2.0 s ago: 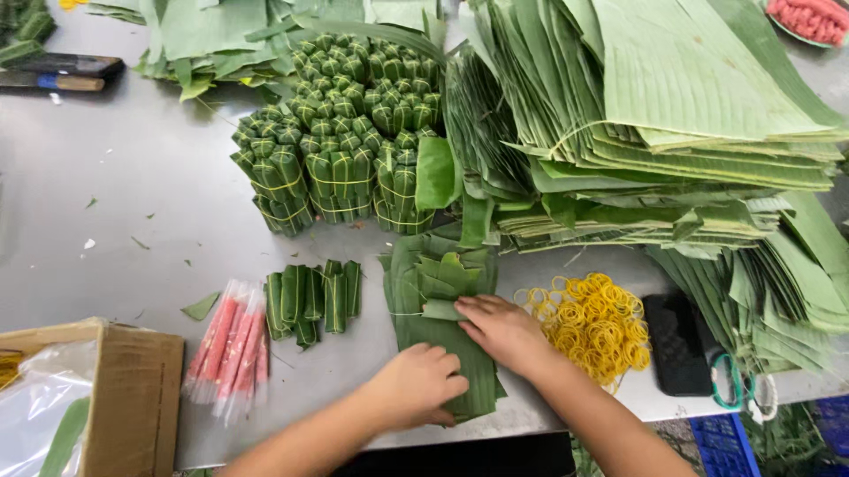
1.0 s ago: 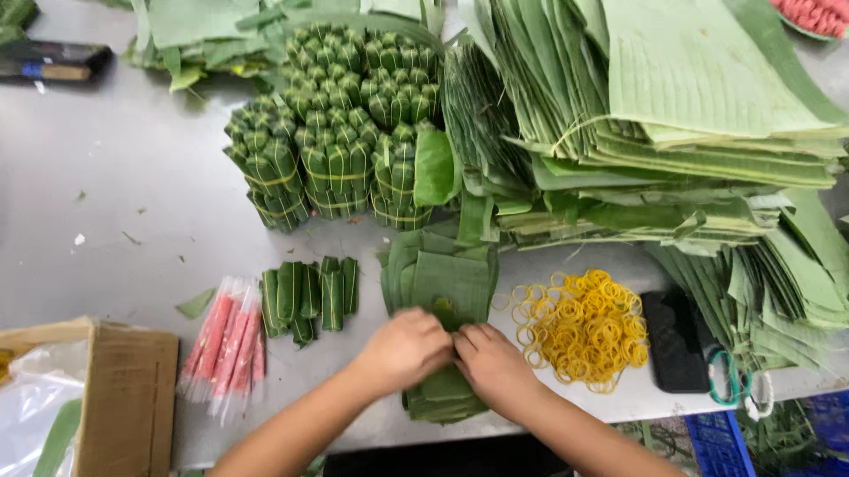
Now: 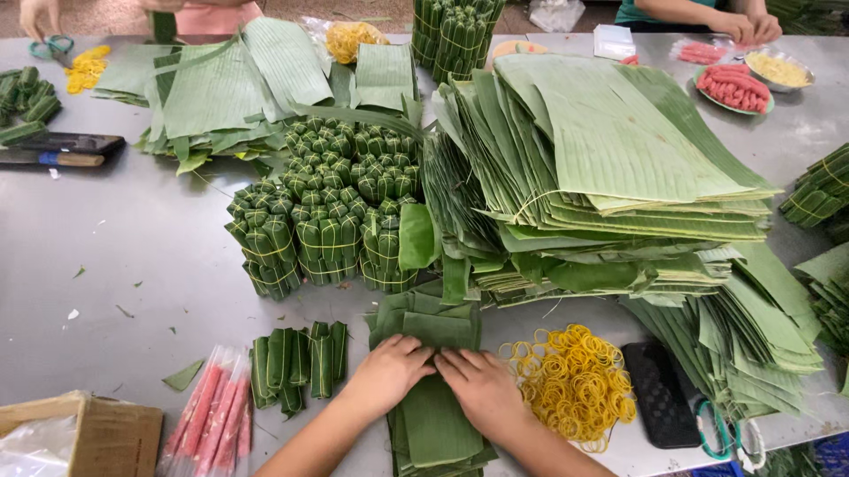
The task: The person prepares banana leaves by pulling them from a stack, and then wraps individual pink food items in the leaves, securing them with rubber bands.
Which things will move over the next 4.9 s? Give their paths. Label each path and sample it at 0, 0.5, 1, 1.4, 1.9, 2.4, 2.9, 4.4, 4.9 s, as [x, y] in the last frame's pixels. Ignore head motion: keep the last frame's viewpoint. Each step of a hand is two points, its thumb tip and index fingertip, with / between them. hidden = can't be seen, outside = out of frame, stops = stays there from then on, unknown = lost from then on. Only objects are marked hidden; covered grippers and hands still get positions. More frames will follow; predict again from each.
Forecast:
rolled banana leaf parcel: [435, 352] [435, 352] [440, 338] [460, 359] [449, 367] [446, 384] [462, 392] [427, 326] [432, 334]
yellow rubber band: hidden hidden hidden hidden hidden hidden hidden [471, 332] [445, 339]
left hand: [429, 376]/[428, 348] [454, 367]/[452, 334] [457, 359]/[441, 337] [449, 398]/[455, 332] [444, 370]/[460, 344] [441, 364]/[474, 388] [461, 426]/[475, 348] [437, 362]/[430, 298] [440, 381]/[420, 302]
right hand: [454, 382]/[443, 354] [463, 366]/[462, 323] [443, 407]/[437, 360] [463, 400]/[472, 330] [442, 378]/[438, 346] [438, 372]/[437, 356] [481, 368]/[474, 361] [479, 330]/[484, 322] [458, 347]/[452, 354]

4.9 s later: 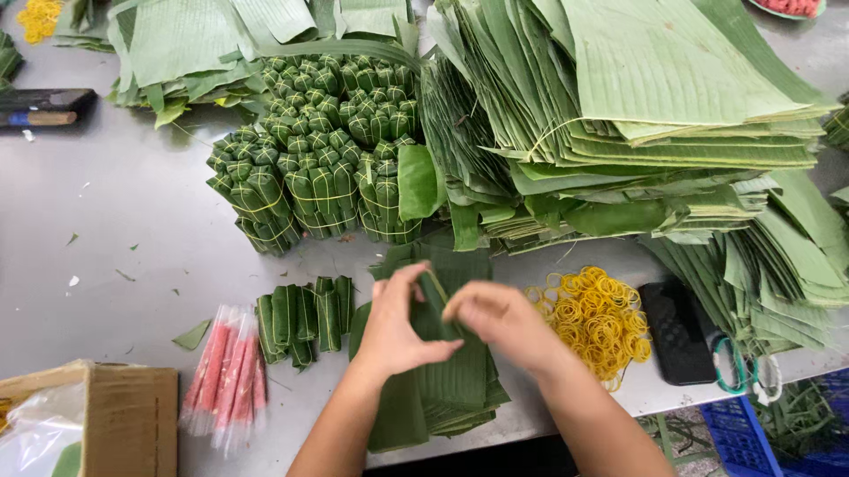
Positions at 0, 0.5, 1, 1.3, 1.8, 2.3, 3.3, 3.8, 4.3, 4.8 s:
rolled banana leaf parcel: [435, 302] [424, 288] [422, 295] [386, 294] [423, 299] [421, 379] [313, 311] stops
yellow rubber band: [448, 307] [429, 296] [431, 311] [389, 297] [421, 304] [418, 382] [314, 312] stops
pale green banana leaf sheet: [661, 61] [661, 61] [661, 61] [661, 61] [661, 61] [661, 61] [661, 61] [493, 206] [431, 291] [372, 299]
dark green banana leaf piece: [393, 384] [393, 384] [393, 384] [393, 384] [393, 384] [393, 384] [438, 337] [427, 397] stops
left hand: [447, 347]/[422, 265] [443, 326]/[419, 255] [420, 310]/[431, 273] [423, 319]/[365, 261] [448, 343]/[409, 260] [419, 435]/[430, 321] [469, 450]/[482, 374] [461, 386]/[461, 324] [411, 300]/[417, 285] [380, 300]/[384, 282]
right hand: [464, 313]/[458, 320] [450, 339]/[449, 332] [437, 337]/[436, 327] [504, 297]/[456, 293] [446, 327]/[434, 301] [456, 324]/[447, 328] [618, 189]/[622, 176] [505, 292]/[485, 281] [472, 318]/[463, 317] [436, 365]/[441, 372]

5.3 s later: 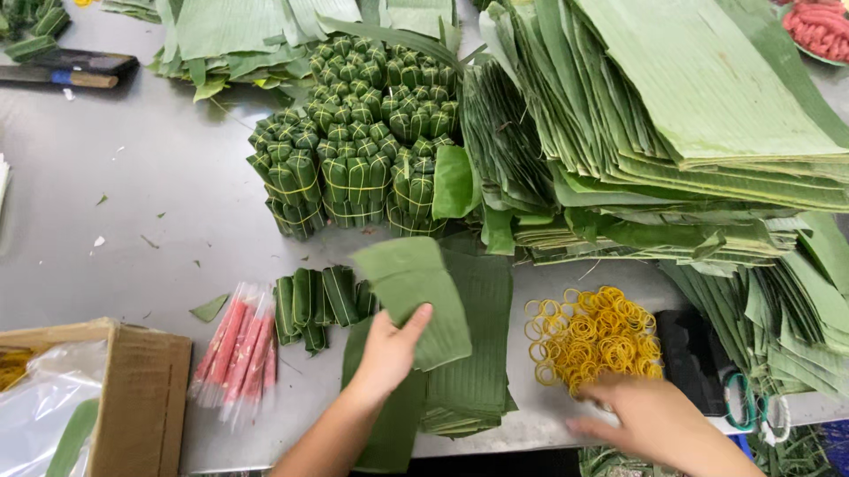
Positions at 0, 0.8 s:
pale green banana leaf sheet: [414, 298] [382, 288]
left hand: [424, 307]/[432, 299] [402, 308]/[413, 289]
right hand: [577, 423]/[578, 399] [445, 313]/[453, 289]

